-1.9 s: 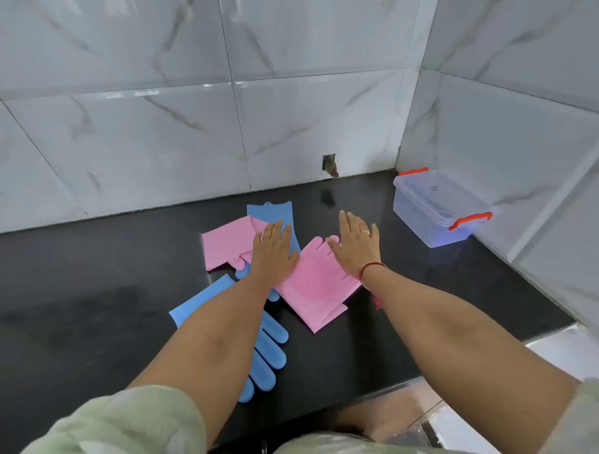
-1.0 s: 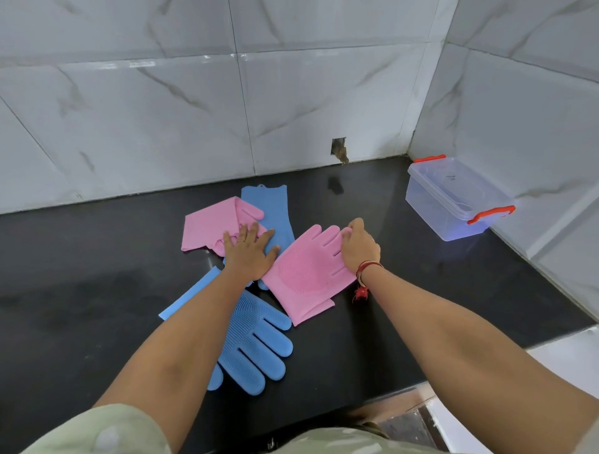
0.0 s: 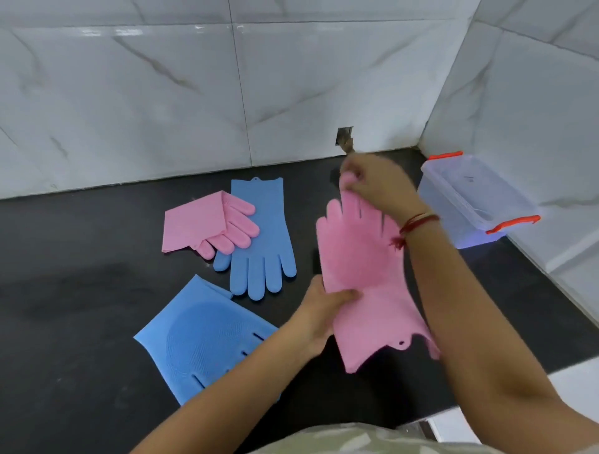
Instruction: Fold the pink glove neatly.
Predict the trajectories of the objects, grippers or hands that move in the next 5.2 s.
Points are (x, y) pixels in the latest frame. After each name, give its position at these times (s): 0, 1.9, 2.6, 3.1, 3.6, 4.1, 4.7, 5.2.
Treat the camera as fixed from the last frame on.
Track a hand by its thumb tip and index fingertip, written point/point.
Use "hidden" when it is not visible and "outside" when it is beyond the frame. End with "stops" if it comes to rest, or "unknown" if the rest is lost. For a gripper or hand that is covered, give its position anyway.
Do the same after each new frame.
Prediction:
pink silicone glove: (208, 224) (354, 321) (361, 294) (360, 294) stops
left hand: (364, 293)/(353, 276) (294, 276)/(299, 270) (323, 252)/(318, 242) (321, 248)/(314, 237) (328, 258)/(311, 234) (314, 327)/(337, 321) (325, 332)/(326, 331) (319, 335)/(330, 326)

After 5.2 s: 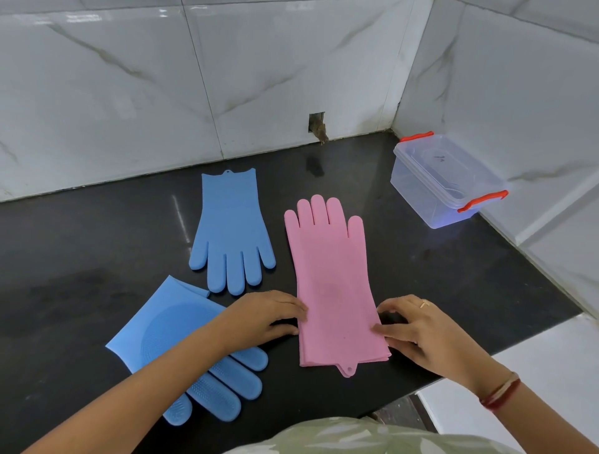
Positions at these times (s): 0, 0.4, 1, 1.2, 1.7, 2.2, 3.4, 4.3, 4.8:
pink silicone glove: (333, 284) (327, 258) (324, 256) (324, 255) (324, 258) (326, 256) (330, 257) (322, 251) (317, 256)
left hand: (298, 326)/(309, 316) (291, 272)/(286, 283) (297, 260)/(280, 285) (295, 251)/(280, 277) (298, 259)/(294, 244) (291, 272)/(308, 254) (326, 249)/(321, 222) (321, 244)/(311, 220) (281, 267)/(265, 235)
right hand: (392, 347)/(373, 334) (367, 263)/(367, 282) (349, 264)/(364, 247) (351, 265)/(353, 236) (360, 270)/(343, 254) (369, 281)/(348, 255) (339, 246)/(331, 227) (324, 239)/(328, 219) (342, 247)/(362, 222)

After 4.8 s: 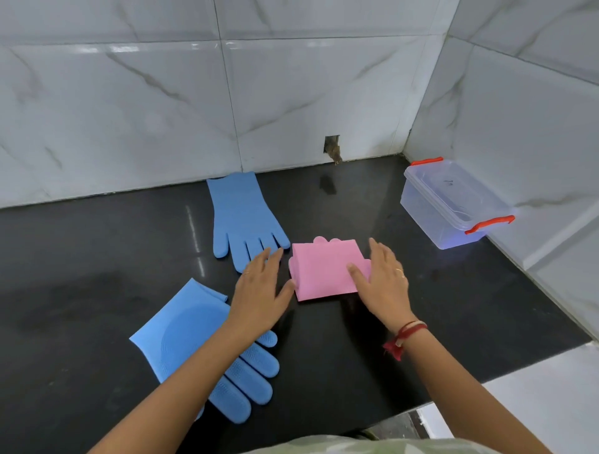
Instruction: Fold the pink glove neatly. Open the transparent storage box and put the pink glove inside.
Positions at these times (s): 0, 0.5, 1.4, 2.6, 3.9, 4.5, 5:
pink silicone glove: (328, 269) (335, 267) (346, 259) (366, 255) stops
transparent box lid: (458, 195) (458, 195) (458, 195) (459, 189) (447, 203) (451, 201) (450, 206)
transparent storage box with red latches: (452, 211) (452, 211) (452, 211) (451, 208) (442, 215) (445, 215) (442, 221)
left hand: (293, 276)/(280, 245) (311, 272)/(301, 274) (315, 256)/(312, 251) (413, 232)/(454, 194) (419, 159)/(408, 168) (411, 173)/(411, 180) (405, 178)/(410, 181)
right hand: (352, 261)/(372, 238) (360, 266)/(366, 279) (361, 273)/(369, 268) (491, 232)/(487, 219) (435, 166)/(426, 159) (430, 166)/(417, 160) (427, 163)/(416, 163)

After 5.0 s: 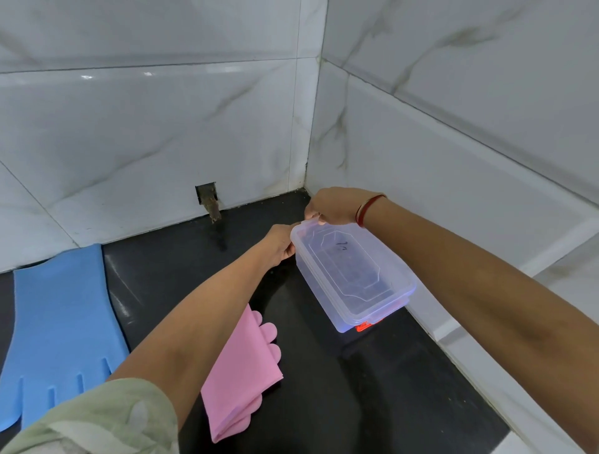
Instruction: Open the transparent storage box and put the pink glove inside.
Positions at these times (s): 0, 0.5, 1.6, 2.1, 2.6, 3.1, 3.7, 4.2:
pink silicone glove: (243, 373) (243, 373) (243, 373) (243, 373) (242, 353) (227, 339) (268, 297) (350, 250)
transparent box lid: (353, 265) (391, 286) (422, 403) stops
left hand: (302, 229)/(307, 234) (314, 224)/(318, 238) (274, 282)/(276, 283) (221, 296)/(192, 293) (229, 331)/(215, 330) (208, 328)/(221, 314) (240, 288)/(247, 276) (343, 229)/(328, 227)
right hand: (320, 217)/(309, 214) (380, 207)/(359, 205) outside (239, 450)/outside (222, 403)/(201, 425) (239, 379)/(219, 385) (285, 322)/(288, 302) (365, 271)/(366, 252)

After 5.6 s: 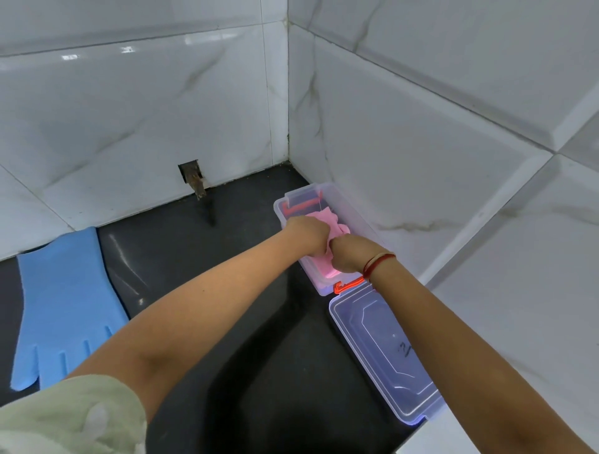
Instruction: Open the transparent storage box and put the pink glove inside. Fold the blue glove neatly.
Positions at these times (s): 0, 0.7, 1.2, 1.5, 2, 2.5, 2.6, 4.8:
blue silicone glove: (67, 301) (67, 301) (55, 317) (30, 340) outside (175, 377) (176, 375) outside
blue silicone glove: outside outside outside outside outside outside outside (131, 402)
left hand: (324, 247)/(323, 234) (171, 322)/(152, 295) (80, 373)/(75, 338) (53, 369)/(55, 371) outside (88, 284)/(107, 291) (107, 306)/(108, 296) (117, 357)/(143, 341)
right hand: (334, 257)/(333, 247) (224, 319)/(215, 274) (114, 392)/(106, 352) (125, 391)/(108, 333) outside/(16, 435) (160, 317)/(172, 273) (175, 314)/(178, 273) (151, 342)/(166, 323)

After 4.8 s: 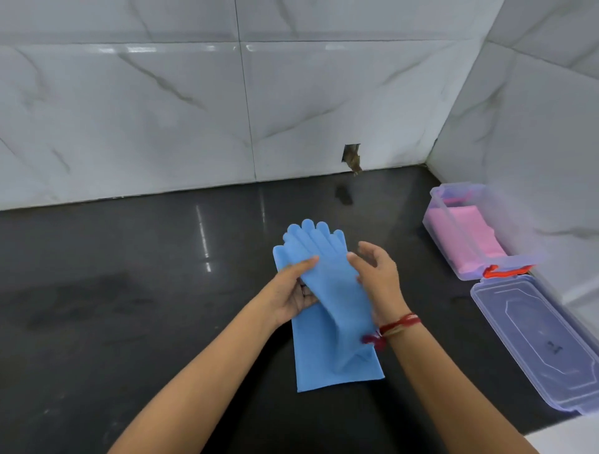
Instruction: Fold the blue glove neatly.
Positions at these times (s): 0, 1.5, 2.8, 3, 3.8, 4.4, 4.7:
blue silicone glove: (335, 290) (326, 298) (335, 305) (335, 303) (328, 297) stops
left hand: (318, 260)/(324, 260) (296, 235)/(301, 234) (331, 255)/(321, 226) (333, 260)/(322, 229) (296, 287)/(282, 293) (291, 308)/(284, 298) (282, 316)/(300, 307)
right hand: (348, 256)/(350, 249) (340, 282)/(344, 276) (330, 222)/(333, 222) (330, 218)/(331, 219) (365, 287)/(372, 296) (372, 324)/(361, 318) (368, 336)/(355, 328)

